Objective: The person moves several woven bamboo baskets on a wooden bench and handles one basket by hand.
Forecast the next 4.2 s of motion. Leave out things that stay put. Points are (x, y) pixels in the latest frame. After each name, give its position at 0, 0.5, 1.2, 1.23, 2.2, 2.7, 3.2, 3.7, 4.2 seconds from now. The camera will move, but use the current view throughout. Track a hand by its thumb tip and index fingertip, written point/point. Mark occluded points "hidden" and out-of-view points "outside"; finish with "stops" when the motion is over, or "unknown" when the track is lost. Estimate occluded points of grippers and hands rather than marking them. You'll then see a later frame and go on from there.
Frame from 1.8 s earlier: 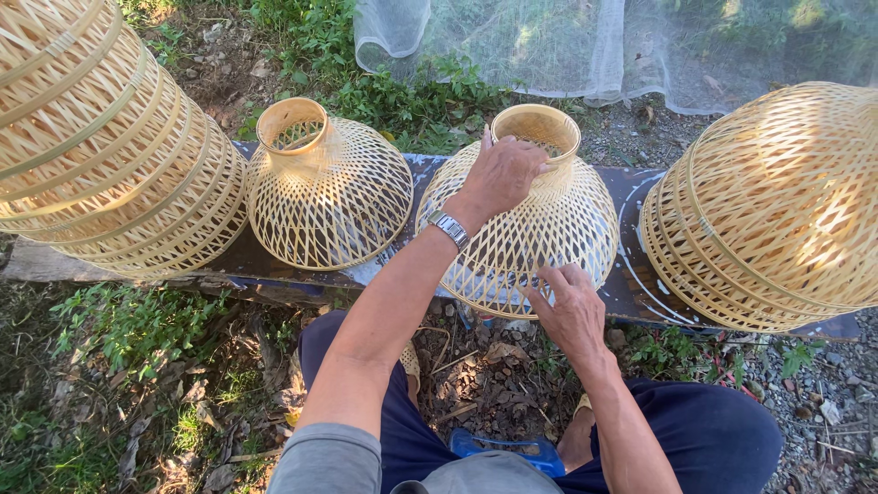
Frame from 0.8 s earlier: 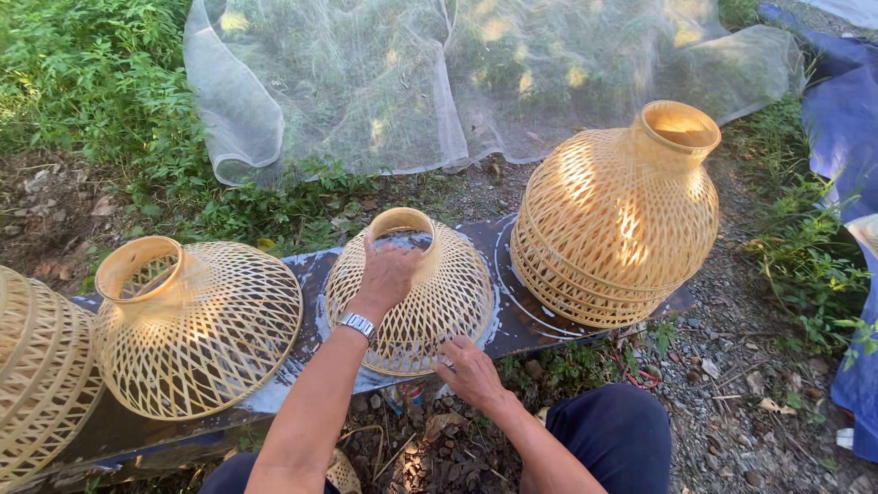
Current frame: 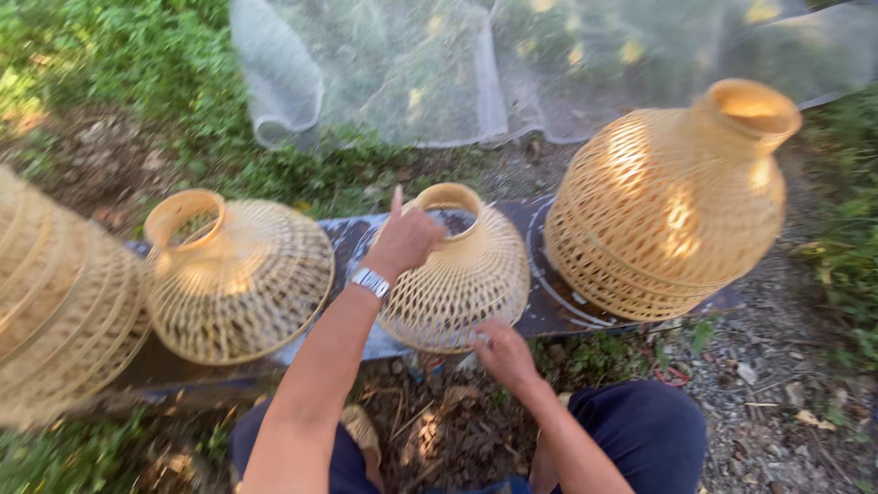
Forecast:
left hand: (432, 246)/(440, 236) (447, 234)/(449, 243) (450, 238)/(447, 242) (447, 239)/(445, 243) (447, 243)/(440, 244) (439, 250)/(438, 234) stops
right hand: (473, 340)/(476, 333) (467, 341)/(471, 316) (461, 337)/(465, 317) (462, 340)/(466, 319) (452, 338)/(459, 317) (475, 340)/(480, 324) (466, 343)/(469, 318) (451, 342)/(453, 316) (452, 343)/(453, 322)

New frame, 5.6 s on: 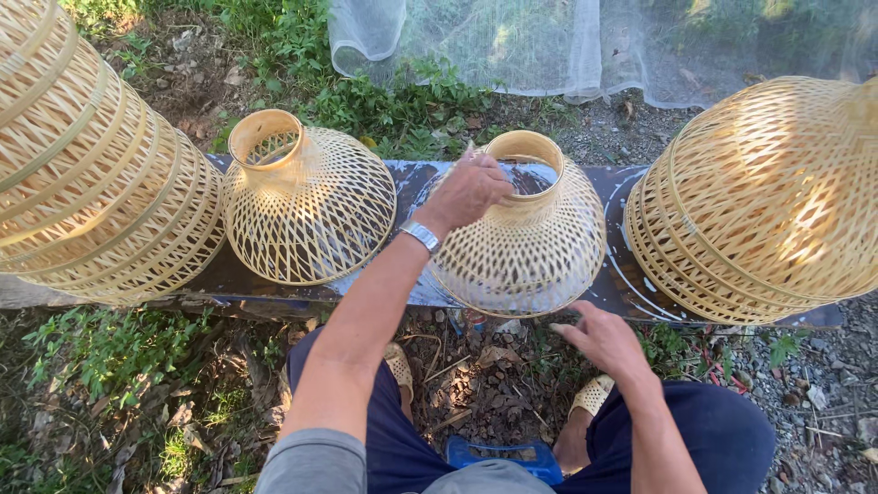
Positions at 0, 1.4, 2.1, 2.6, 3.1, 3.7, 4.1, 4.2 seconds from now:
woven bamboo basket with narrow neck: (513, 226) (556, 197) (551, 224) (553, 203) (410, 198) (290, 195) (287, 202) (286, 204)
left hand: (499, 195)/(502, 200) (448, 204)/(433, 191) (458, 186)/(446, 193) (459, 154)/(443, 158) unknown
right hand: (558, 329)/(572, 308) (642, 235)/(642, 226) (639, 266)/(602, 223) (649, 265)/(598, 223) (587, 273)/(571, 270) (570, 287)/(556, 286) (567, 292)/(554, 290) (564, 294)/(553, 291)

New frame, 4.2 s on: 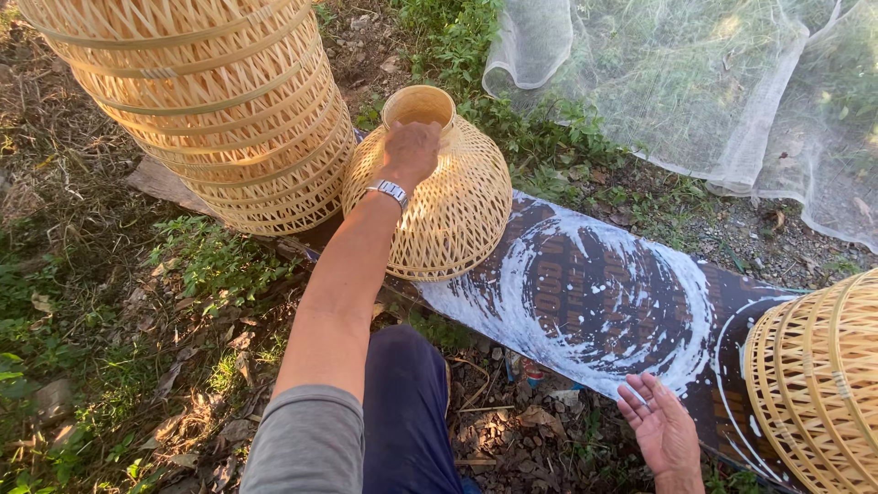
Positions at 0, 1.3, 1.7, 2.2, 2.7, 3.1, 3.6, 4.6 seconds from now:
woven bamboo basket with narrow neck: (427, 187) (462, 175) stops
woven bamboo basket with narrow neck: (857, 373) outside outside outside (847, 215) (633, 274) stops
left hand: (429, 131)/(424, 156) (583, 294)/(593, 270) (579, 294)/(588, 271) (579, 293)/(586, 270) (572, 246)/(578, 222) (571, 240)/(575, 213) (639, 266)/(653, 228) (681, 270)/(685, 254)
right hand: (659, 386)/(644, 377) outside outside outside outside (671, 267)/(682, 262) (605, 356)/(617, 338) (592, 346)/(611, 328)

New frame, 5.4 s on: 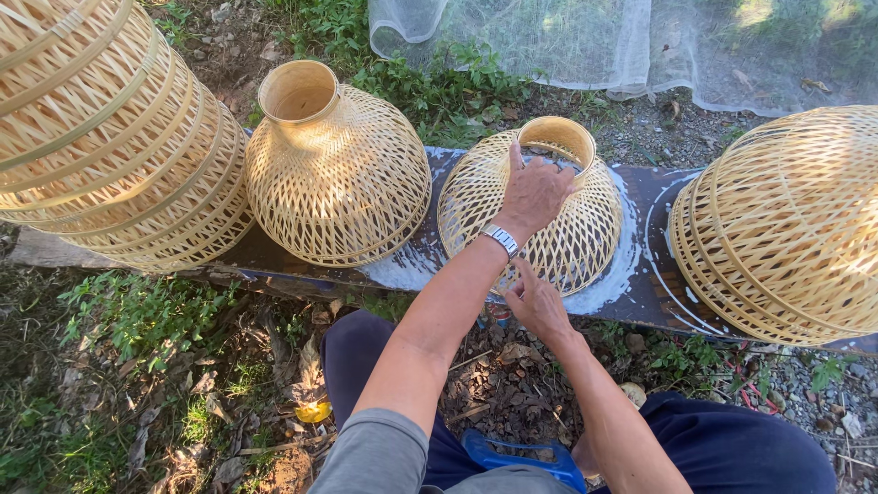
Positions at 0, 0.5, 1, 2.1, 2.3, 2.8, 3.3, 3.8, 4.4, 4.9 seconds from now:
woven bamboo basket with narrow neck: (531, 209) (532, 211) (547, 222) (545, 221) stops
left hand: (576, 188)/(563, 182) (575, 188)/(563, 184) (564, 204)/(574, 178) (570, 199)/(561, 200) (566, 200)/(558, 200) (560, 194)/(557, 196) stops
right hand: (509, 293)/(518, 260) (505, 289)/(514, 262) (557, 312)/(565, 291) (543, 297)/(552, 277) (542, 308)/(547, 289) (557, 313)/(568, 290) (547, 297)/(560, 273) (545, 298)/(554, 278) (556, 308)/(567, 283) (554, 295)/(567, 274)

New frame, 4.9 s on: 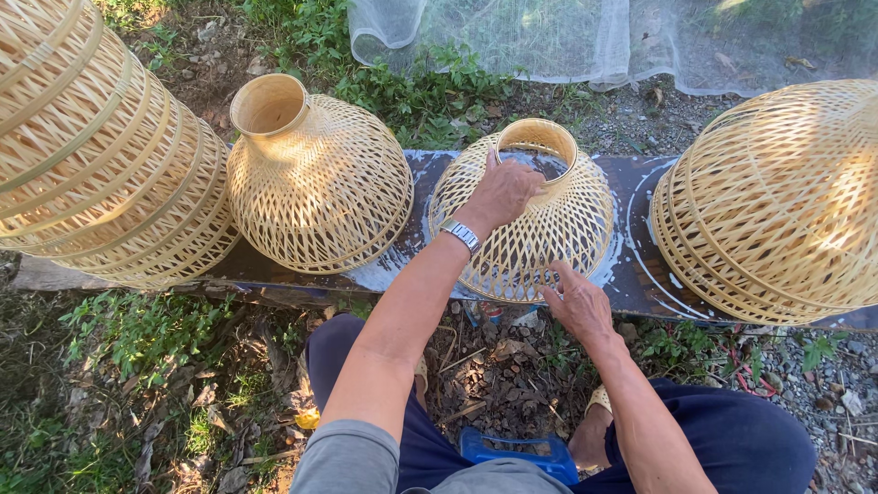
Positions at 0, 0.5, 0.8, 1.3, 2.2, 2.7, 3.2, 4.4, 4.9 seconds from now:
left hand: (538, 190)/(533, 192) (537, 191)/(534, 193) (532, 191)/(534, 195) (540, 192)/(543, 186) (526, 192)/(530, 190) (531, 188)/(531, 193) (524, 194)/(530, 196) (513, 191)/(519, 194) (529, 197)/(529, 197)
right hand: (541, 291)/(553, 268) (535, 294)/(545, 269) (529, 296)/(539, 275) (531, 310)/(540, 286) (531, 314)/(536, 294) (550, 295)/(562, 270) (546, 298)/(554, 277) (534, 314)/(542, 294) (544, 300)/(557, 275)

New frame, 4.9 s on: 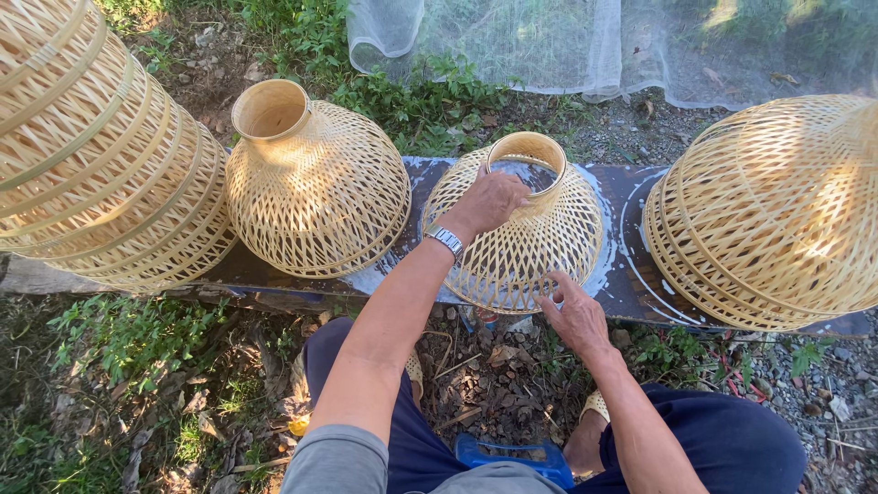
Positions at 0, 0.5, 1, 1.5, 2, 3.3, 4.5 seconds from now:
woven bamboo basket with narrow neck: (513, 224) (512, 222) (515, 226) (516, 220) (516, 221) (528, 200) (542, 213)
left hand: (525, 199)/(525, 199) (524, 199)/(523, 200) (536, 202)/(528, 202) (531, 196)/(525, 194) (529, 196)/(523, 194) (531, 159)/(522, 158) (488, 142)/(480, 137)
right hand: (539, 300)/(552, 276) (539, 298)/(549, 276) (545, 315)/(553, 308) (525, 305)/(534, 280) (524, 300)/(533, 278) (583, 297)/(570, 287) (616, 263)/(582, 225)

